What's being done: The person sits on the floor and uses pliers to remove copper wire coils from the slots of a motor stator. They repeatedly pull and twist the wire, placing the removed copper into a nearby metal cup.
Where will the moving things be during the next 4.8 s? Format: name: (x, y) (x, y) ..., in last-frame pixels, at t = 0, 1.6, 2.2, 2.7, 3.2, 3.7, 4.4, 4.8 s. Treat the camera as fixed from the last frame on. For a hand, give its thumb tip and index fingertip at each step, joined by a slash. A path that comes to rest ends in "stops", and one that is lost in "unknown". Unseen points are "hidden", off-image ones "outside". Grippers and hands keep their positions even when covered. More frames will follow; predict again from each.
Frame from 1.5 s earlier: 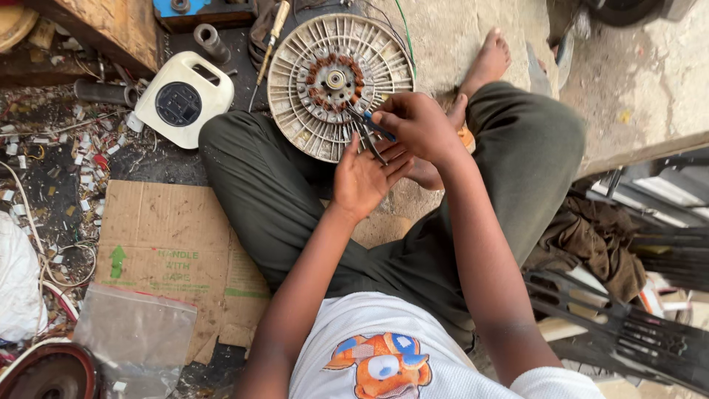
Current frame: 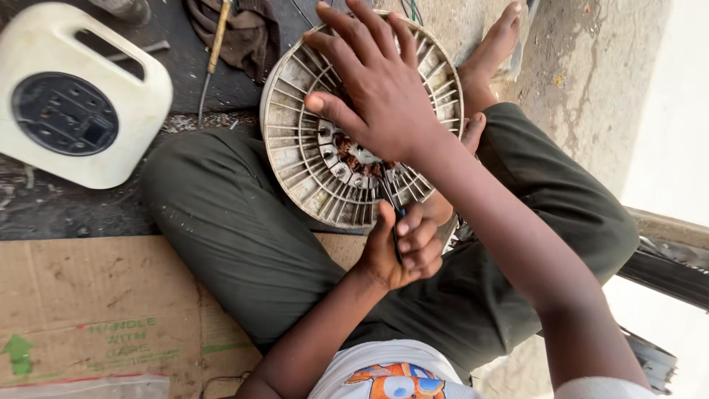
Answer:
blue-handled pliers: (392, 199) (394, 229) (450, 205) (453, 193) (458, 183) (458, 185) (442, 192) (440, 188)
round cream fan housing with copper-wound stator: (362, 122) hidden (414, 151) (399, 144) (401, 135) stops
left hand: (379, 202)/(400, 234) (389, 235)/(412, 236) (426, 225)/(435, 228) (430, 101)/(409, 72) (405, 100)/(404, 93) (410, 100)/(405, 96) (413, 94)/(404, 99) (415, 93)/(402, 97)

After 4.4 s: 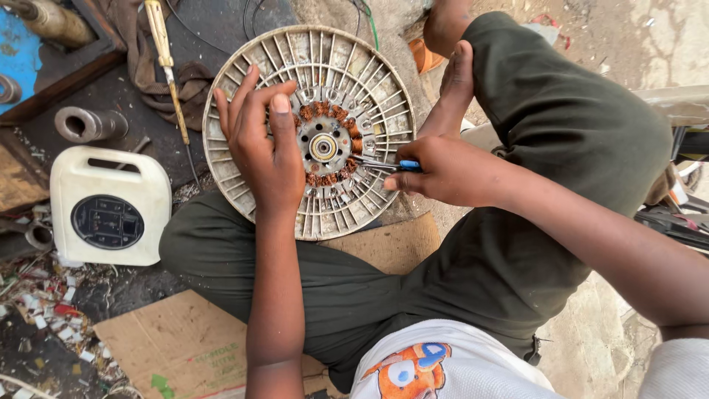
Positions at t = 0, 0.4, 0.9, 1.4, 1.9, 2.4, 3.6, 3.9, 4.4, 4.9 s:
blue-handled pliers: (392, 166) (395, 160) (392, 169) (388, 164) (392, 176) (422, 189) (392, 178) (388, 169) (395, 178) (400, 179)
right hand: (398, 181)/(406, 178) (393, 181)/(415, 183) (397, 186)/(418, 179) (409, 178)/(427, 171) (397, 191)/(407, 180) (414, 201)/(406, 186) (395, 192)/(397, 173) (403, 194)/(393, 165) (392, 203)/(390, 177) (381, 199)/(406, 188)

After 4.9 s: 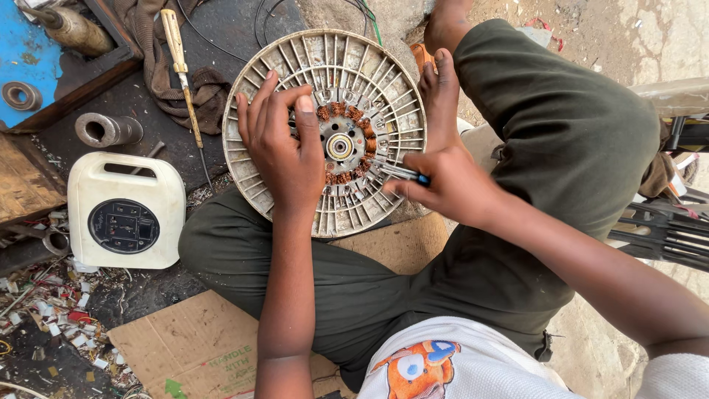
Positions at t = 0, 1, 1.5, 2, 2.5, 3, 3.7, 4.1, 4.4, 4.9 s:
blue-handled pliers: (405, 174) (419, 176) (418, 163) (536, 139) (469, 43) (455, 114) (441, 53) (428, 118) (420, 126) (384, 134)
round cream fan housing with copper-wound stator: (327, 134) (331, 113) (334, 110) (349, 127) (292, 93) (292, 84) (282, 86) (285, 82) (294, 96) (278, 82)
left hand: (304, 99)/(310, 94) (361, 153)/(343, 92) (362, 151)/(354, 88) (378, 155)/(365, 94) (333, 97)/(281, 21) (332, 91)/(304, 20) (321, 92)/(282, 19) (317, 82)/(277, 14) (314, 94)/(283, 22) (305, 86)/(293, 3)
right hand: (387, 193)/(411, 182) (420, 188)/(400, 168) (434, 178)/(423, 158) (551, 172)/(535, 130) (486, 44)/(446, 27) (460, 135)/(444, 131) (459, 77)/(466, 66) (451, 116)/(447, 93) (429, 122)/(443, 99) (396, 119)/(400, 107)

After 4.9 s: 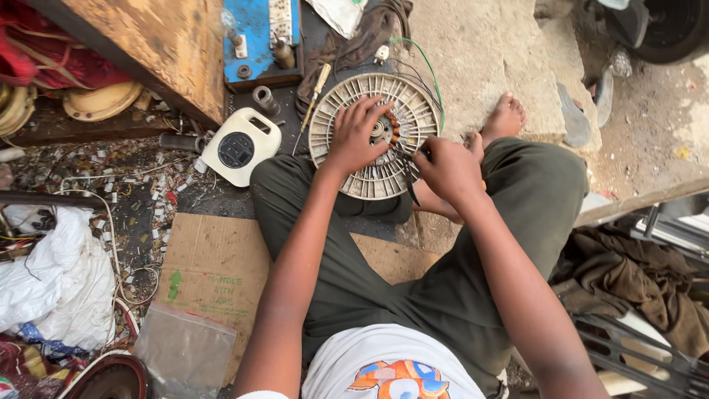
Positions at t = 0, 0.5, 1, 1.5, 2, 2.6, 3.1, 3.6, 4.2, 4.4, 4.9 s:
blue-handled pliers: (412, 166) (402, 144) (405, 143) (406, 146) (410, 151) (419, 150) (417, 157) (404, 155) (389, 137) (398, 138) (410, 138)
round cream fan housing with copper-wound stator: (374, 134) (363, 121) (383, 134) (384, 137) (388, 142) (389, 140) (384, 145) (372, 139) (369, 125) stops
left hand: (386, 143)/(393, 104) (381, 129)/(376, 102) (392, 136)/(388, 105) (390, 129)/(388, 106) (388, 131)/(387, 105) (391, 133)/(388, 105) (389, 139)/(389, 114) (384, 136)/(384, 111) (365, 122)/(375, 97) (364, 120)/(375, 96) (372, 121)/(379, 93)
right hand: (419, 156)/(426, 159) (406, 142)/(421, 146) (406, 143)/(419, 143) (410, 149)/(424, 152) (412, 152)/(427, 155) (411, 163)/(431, 167) (412, 164)/(417, 171) (388, 167)/(414, 174) (384, 151)/(404, 159) (391, 147)/(412, 154) (408, 147)/(418, 141)

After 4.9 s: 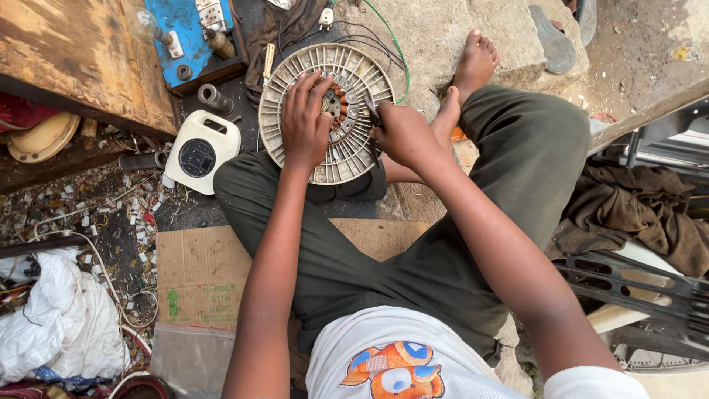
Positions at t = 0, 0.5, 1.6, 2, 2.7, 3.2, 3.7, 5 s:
blue-handled pliers: (374, 120) (366, 128) (360, 124) (349, 115) (356, 138) (355, 125) (365, 128) (376, 104)
round cream fan housing with copper-wound stator: (327, 112) (328, 112) (331, 111) (331, 112) (331, 127) (328, 116) (333, 117) (337, 105)
right hand: (375, 131)/(384, 121) (373, 131)/(371, 120) (377, 130)/(366, 120) (370, 131)/(360, 117) (357, 149)/(355, 127) (358, 136)/(368, 136) (346, 137)/(374, 147) (381, 120)/(383, 91)

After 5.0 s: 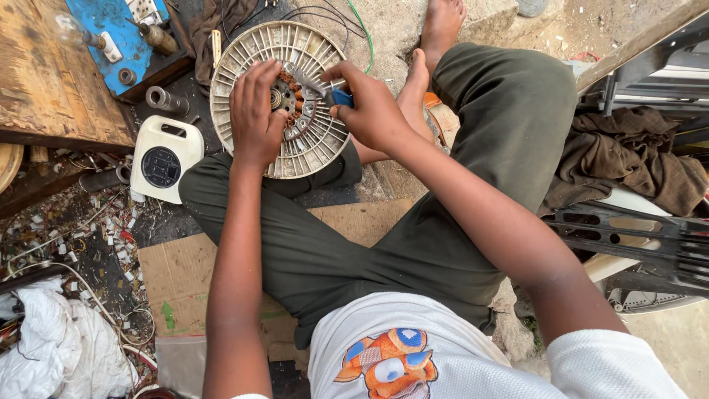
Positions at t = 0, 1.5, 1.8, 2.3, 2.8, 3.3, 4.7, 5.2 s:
blue-handled pliers: (325, 93) (298, 123) (287, 131) (289, 133) (306, 137) (326, 125) (322, 112) (322, 114)
left hand: (282, 108)/(278, 66) (250, 78)/(243, 62) (249, 79)/(241, 64) (251, 80)/(242, 64) (252, 82)/(245, 67) (257, 77)/(248, 63) (261, 81)/(257, 69) (267, 84)/(263, 73)
right hand: (333, 110)/(329, 78) (304, 125)/(298, 113) (309, 139)/(290, 126) (316, 144)/(290, 125) (303, 161)/(327, 141) (327, 135)/(337, 136) (325, 125)/(357, 117) (326, 129)/(350, 127)

